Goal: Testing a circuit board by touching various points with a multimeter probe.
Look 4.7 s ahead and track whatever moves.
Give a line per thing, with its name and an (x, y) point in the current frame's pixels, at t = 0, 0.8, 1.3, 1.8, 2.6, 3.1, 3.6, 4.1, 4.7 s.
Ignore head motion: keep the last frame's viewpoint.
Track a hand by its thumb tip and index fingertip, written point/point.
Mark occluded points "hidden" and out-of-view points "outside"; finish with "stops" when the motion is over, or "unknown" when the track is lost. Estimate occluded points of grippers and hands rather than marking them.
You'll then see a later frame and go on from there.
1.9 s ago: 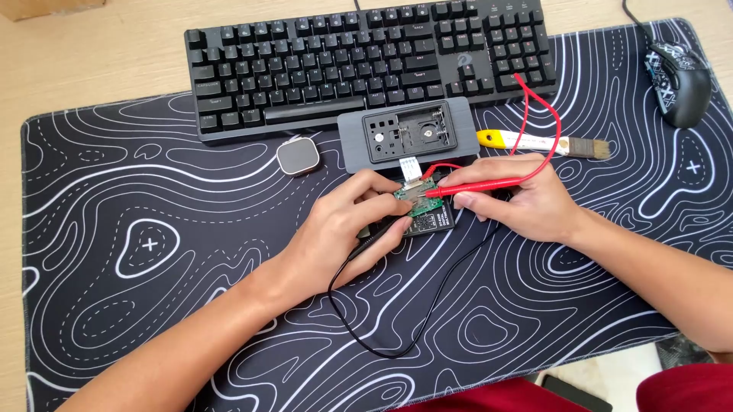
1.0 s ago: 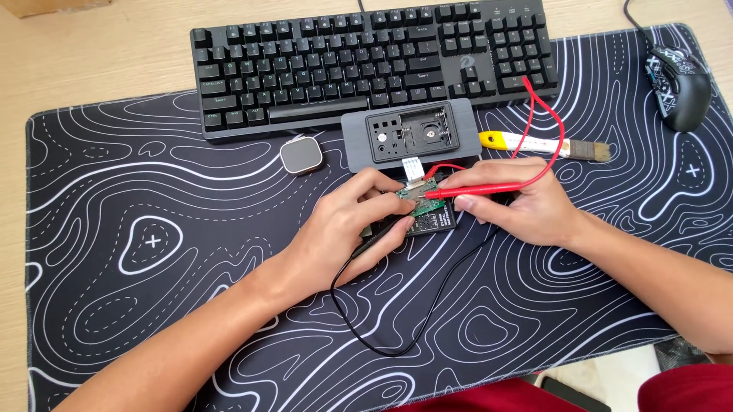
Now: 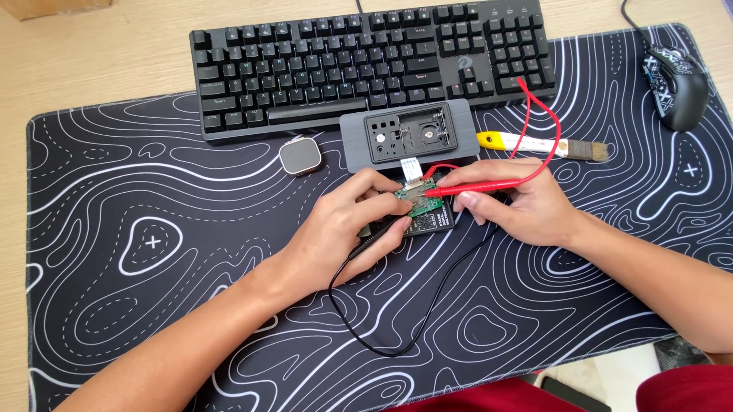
red multimeter probe: (474, 187) (490, 180) (666, 66) (667, 67) (650, 70) (501, 178) (484, 192) (477, 187) (468, 182)
right hand: (461, 194)/(444, 184) (478, 186)/(460, 185) (648, 67)/(669, 96) (648, 67)/(665, 94) (618, 75)/(613, 82) (487, 184)/(474, 183) (479, 199)/(461, 193) (471, 196)/(450, 184) (461, 192)/(441, 182)

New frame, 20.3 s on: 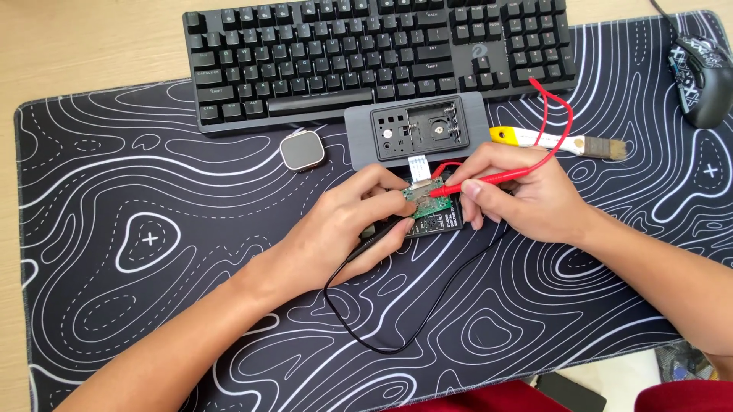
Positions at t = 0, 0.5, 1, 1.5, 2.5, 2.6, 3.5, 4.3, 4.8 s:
red multimeter probe: (479, 183) (480, 182) (476, 185) (475, 198) (471, 203) (471, 201) (470, 201) (474, 197) (473, 195)
right hand: (466, 186)/(451, 187) (465, 186)/(451, 187) (462, 189)/(447, 188) (464, 202)/(446, 194) (462, 213)/(443, 196) (464, 209)/(444, 192) (462, 204)/(444, 197) (465, 199)/(447, 195) (464, 196)/(444, 192)

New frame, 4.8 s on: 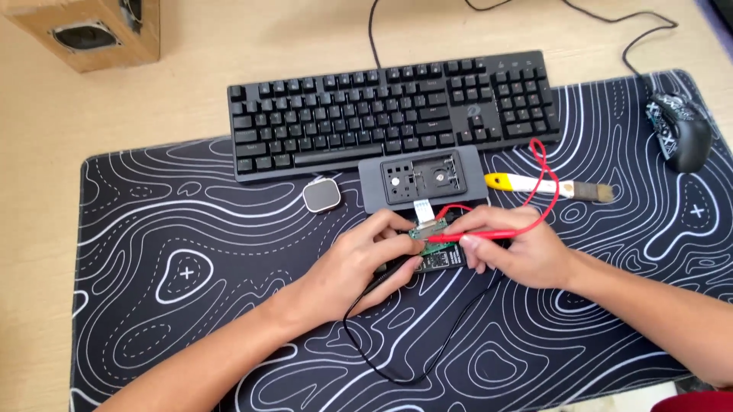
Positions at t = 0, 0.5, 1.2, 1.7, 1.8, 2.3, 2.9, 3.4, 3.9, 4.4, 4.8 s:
red multimeter probe: (473, 236) (480, 235) (480, 235) (481, 234) (480, 234) (475, 235) (474, 237) (483, 236) (478, 227) (475, 216) (476, 215)
right hand: (464, 237)/(447, 233) (470, 236)/(453, 236) (468, 233)/(451, 235) (469, 233)/(451, 236) (469, 233)/(451, 236) (464, 237)/(448, 236) (463, 239)/(446, 238) (465, 238)/(454, 233) (465, 227)/(453, 227) (458, 219)/(451, 224) (461, 213)/(451, 226)

